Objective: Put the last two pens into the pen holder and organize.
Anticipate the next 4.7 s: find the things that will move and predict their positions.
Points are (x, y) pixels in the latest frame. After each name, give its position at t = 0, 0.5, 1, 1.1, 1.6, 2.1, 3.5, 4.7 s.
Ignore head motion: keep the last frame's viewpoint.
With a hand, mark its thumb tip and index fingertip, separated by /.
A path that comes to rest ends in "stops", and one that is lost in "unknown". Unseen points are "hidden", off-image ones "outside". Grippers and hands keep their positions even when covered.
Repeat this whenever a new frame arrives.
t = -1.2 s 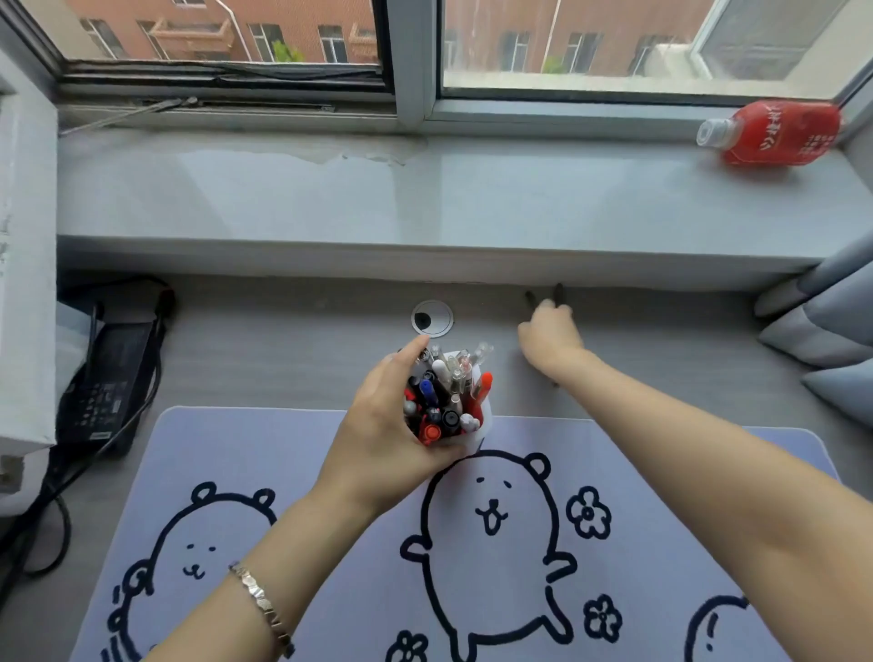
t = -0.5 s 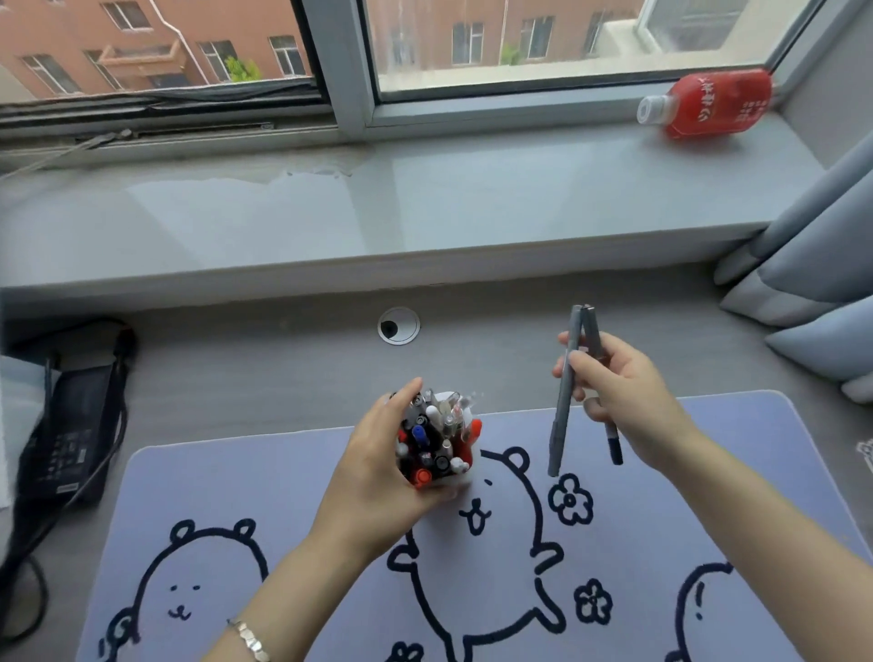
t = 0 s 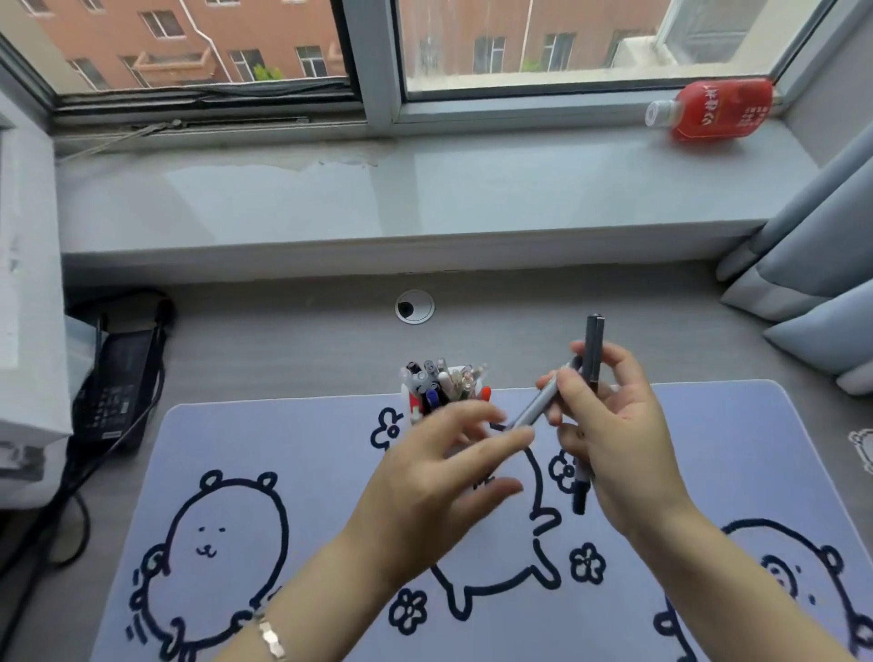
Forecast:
white pen holder full of pens: (447, 400) (447, 400) (453, 412) (453, 411) (448, 414) (447, 413) (448, 412) (305, 348)
gray pen: (543, 399) (526, 387) (539, 359) (511, 362) hidden hidden hidden hidden
black pen: (588, 410) (553, 398) (593, 366) (561, 366) (498, 380) (573, 357) hidden hidden
left hand: (520, 469)/(522, 418) (539, 408)/(532, 381) (474, 391)/(472, 385) (477, 395)/(467, 382) (482, 452)/(437, 341) (477, 457)/(430, 352) (473, 452)/(424, 351) (307, 377)/(290, 288)
right hand: (557, 366)/(564, 346) (496, 410)/(502, 386) (551, 336)/(550, 347) (518, 346)/(519, 349) (474, 368)/(466, 361) (549, 336)/(543, 314) (466, 394)/(465, 375) (534, 393)/(524, 390)

